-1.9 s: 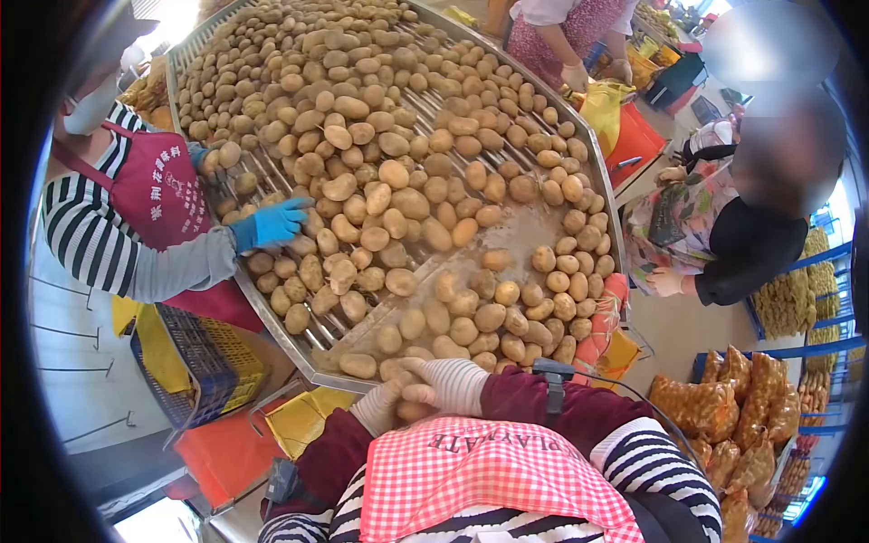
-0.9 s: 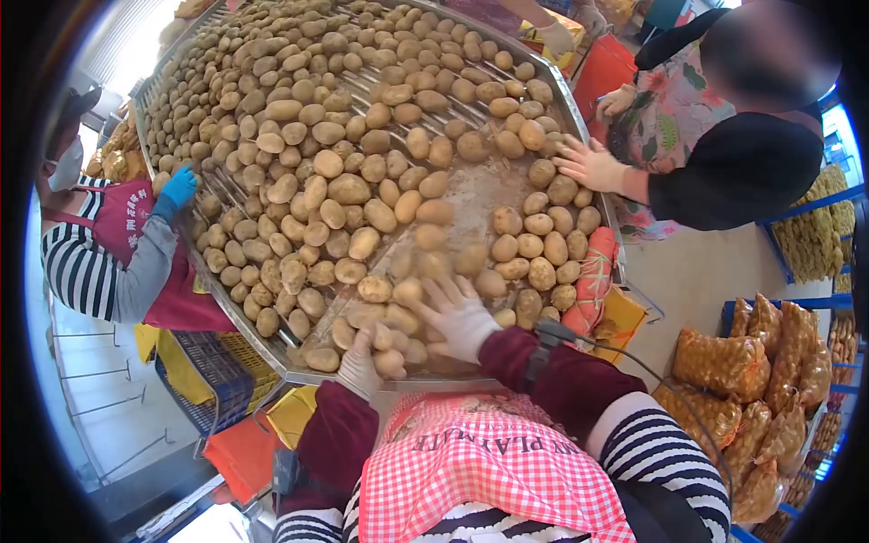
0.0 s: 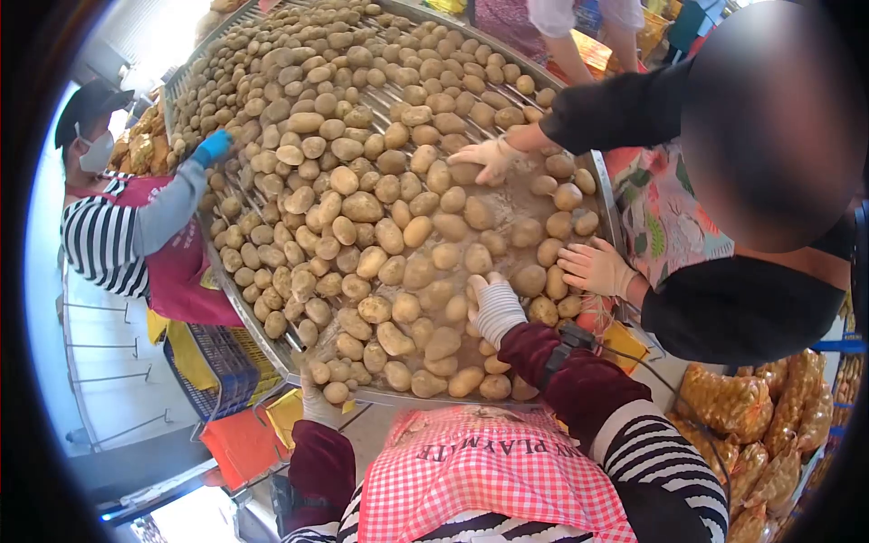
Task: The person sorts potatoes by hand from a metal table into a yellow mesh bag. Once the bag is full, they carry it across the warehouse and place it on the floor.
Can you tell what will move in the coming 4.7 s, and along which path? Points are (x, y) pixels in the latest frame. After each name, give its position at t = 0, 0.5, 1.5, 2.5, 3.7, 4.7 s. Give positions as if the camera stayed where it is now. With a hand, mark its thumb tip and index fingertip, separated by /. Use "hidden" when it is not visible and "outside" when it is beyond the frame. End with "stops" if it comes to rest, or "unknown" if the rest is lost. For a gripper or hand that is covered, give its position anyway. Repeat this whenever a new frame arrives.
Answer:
handful of small potatoes: (330, 379) (328, 382) (214, 470) hidden hidden hidden
oval potato: (477, 289) (431, 368) (195, 478) hidden hidden hidden
left hand: (296, 364)/(331, 354) (295, 370)/(332, 359) (217, 480)/(226, 476) (488, 421)/(501, 400) (399, 378)/(395, 352) (417, 361)/(450, 358)
right hand: (474, 305)/(475, 282) (429, 360)/(414, 354) (217, 483)/(218, 468) (533, 392)/(532, 385) (553, 369)/(589, 346) (463, 406)/(461, 370)

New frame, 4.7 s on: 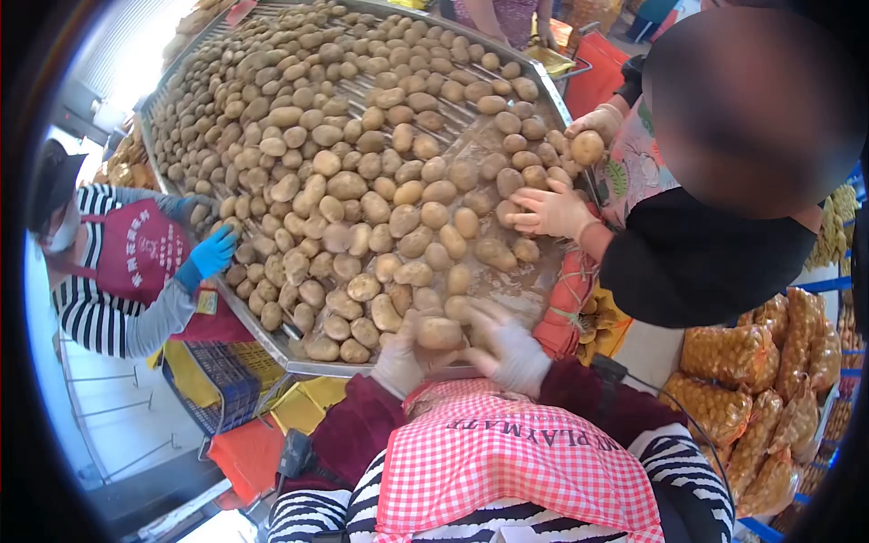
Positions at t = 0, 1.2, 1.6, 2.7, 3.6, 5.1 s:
large oval potato: (439, 333) (372, 373) (354, 381) hidden hidden hidden
left hand: (416, 314)/(448, 312) (353, 381)/(366, 353) (361, 374)/(364, 352) (306, 380)/(298, 363) (309, 348)/(302, 332) (397, 319)/(405, 303)
right hand: (468, 355)/(461, 318) (375, 385)/(380, 352) (337, 374)/(343, 362) (394, 350)/(398, 349) (405, 309)/(407, 287) (560, 330)/(560, 321)

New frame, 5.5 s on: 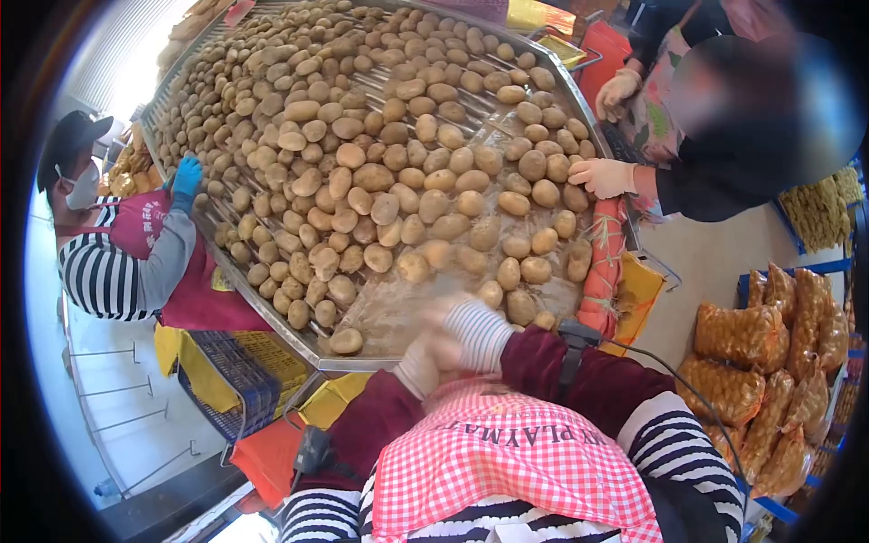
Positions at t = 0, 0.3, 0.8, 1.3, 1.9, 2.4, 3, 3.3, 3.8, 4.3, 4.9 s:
oblong potato: (444, 350) (424, 364) (377, 364) (395, 369) (364, 399) (362, 413) hidden hidden hidden hidden hidden
smooth oval potato: hidden hidden (471, 314) (441, 319) (373, 360) (356, 380) hidden hidden hidden hidden hidden
left hand: (420, 324)/(444, 323) (400, 325)/(433, 328) (360, 331)/(381, 340) (400, 343)/(406, 342) (357, 359)/(383, 343) (346, 386)/(364, 360) (322, 415)/(336, 411) (372, 307)/(367, 288) (414, 297)/(408, 264) (339, 320)/(321, 300) (337, 321)/(322, 302)
right hand: (441, 332)/(434, 312) (427, 357)/(412, 331) (479, 305)/(475, 283) (436, 326)/(439, 304) (378, 375)/(373, 343) (356, 379)/(362, 366) (447, 337)/(450, 341) (501, 310)/(496, 315) (505, 306)/(499, 314) (396, 183)/(396, 145) (412, 255)/(404, 248)

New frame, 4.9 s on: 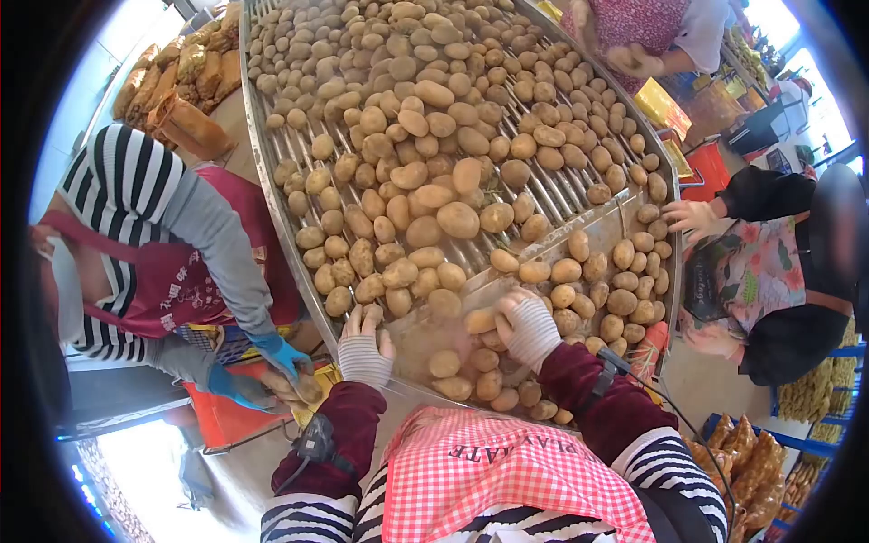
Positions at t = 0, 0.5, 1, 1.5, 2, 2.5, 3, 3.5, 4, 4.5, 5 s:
large round potato: (458, 220) (444, 264) (449, 386) (426, 392) (341, 412) (328, 400) hidden hidden hidden hidden hidden
long potato: hidden hidden hidden hidden hidden hidden hidden hidden (489, 344) (489, 344) (471, 397)
left hand: (383, 335)/(376, 310) (382, 337)/(375, 314) (456, 390)/(459, 353) (415, 369)/(419, 360) (319, 396)/(336, 386) (336, 393)/(332, 387) (497, 395)/(513, 376) (417, 367)/(422, 350) (413, 366)/(416, 354) (416, 366)/(420, 355) (460, 414)/(464, 390)
right hand: (497, 317)/(492, 305) (444, 274)/(439, 239) (454, 364)/(441, 354) (420, 402)/(417, 379) (437, 417)/(438, 413) (501, 426)/(504, 424) (510, 438)/(510, 435) (513, 314)/(527, 282) (528, 417)/(532, 401) (507, 402)/(512, 389) (484, 388)/(460, 383)

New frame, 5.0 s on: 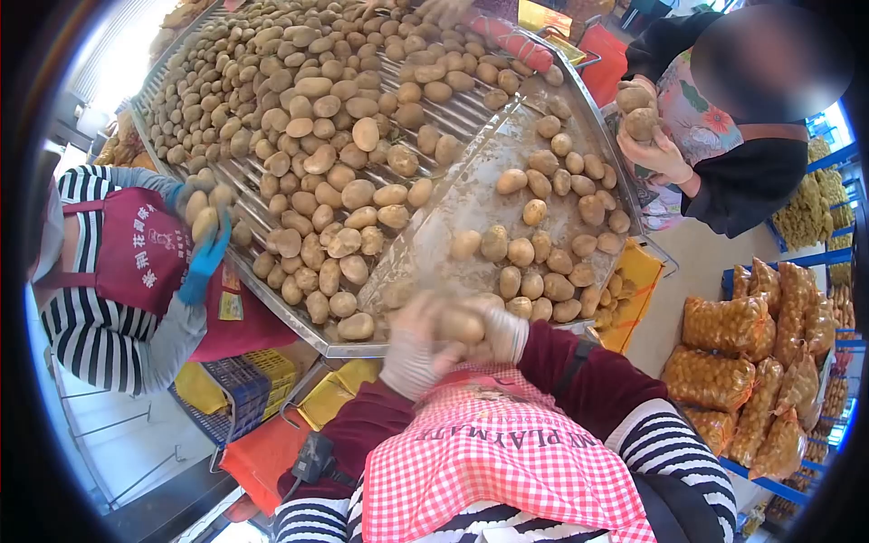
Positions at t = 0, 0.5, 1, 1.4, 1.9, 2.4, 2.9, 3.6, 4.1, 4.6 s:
long potato: (459, 324) (451, 330) (403, 387) hidden hidden hidden hidden hidden hidden hidden
round brown potato: hidden hidden (394, 328) (394, 328) (540, 346) (541, 330) (513, 328) (514, 363) hidden hidden
left hand: (446, 335)/(438, 309) (436, 323)/(438, 316) (389, 384)/(401, 377) (341, 410)/(334, 410) (362, 329)/(356, 313) (526, 339)/(532, 314) (513, 336)/(501, 318) (471, 326)/(470, 324) (409, 348)/(391, 306) (445, 342)/(431, 302)
right hand: (458, 299)/(435, 309) (447, 342)/(441, 326) (441, 369)/(438, 361) (419, 307)/(414, 294) (541, 322)/(518, 333) (565, 335)/(545, 309) (511, 351)/(515, 308) (515, 381)/(511, 343) (521, 365)/(516, 358) (577, 279)/(588, 263)

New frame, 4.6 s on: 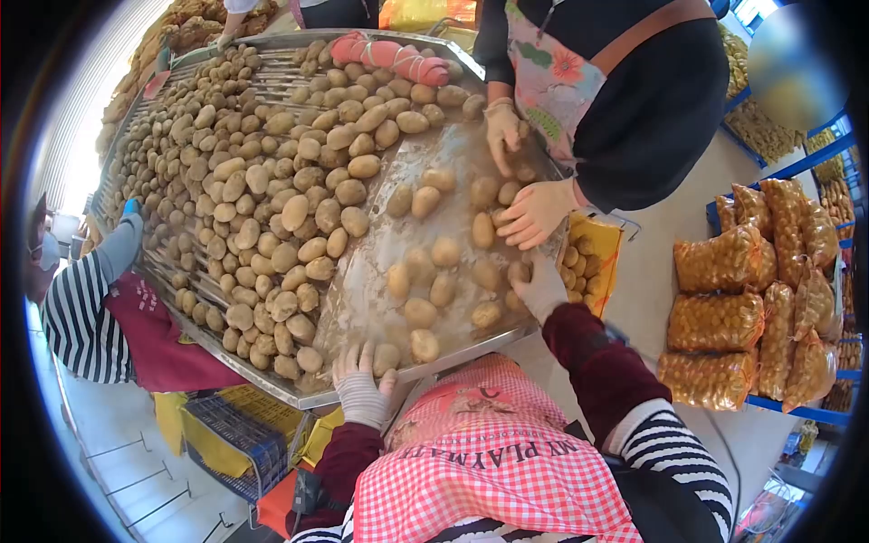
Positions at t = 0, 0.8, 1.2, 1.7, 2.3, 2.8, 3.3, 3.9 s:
small brown potato: (520, 273) (460, 351) (407, 368) (350, 458) hidden hidden hidden hidden
left hand: (394, 375)/(369, 342) (456, 355)/(460, 339) (383, 363)/(411, 349) (322, 459)/(336, 449) (305, 509)/(308, 507) (337, 430)/(337, 425) (288, 314)/(263, 291) (307, 365)/(276, 349)
right hand: (515, 279)/(525, 258) (472, 350)/(462, 357) (453, 341)/(439, 328) (386, 363)/(388, 356) (354, 387)/(336, 371) (444, 346)/(427, 332) (534, 353)/(530, 348) (502, 332)/(502, 321)

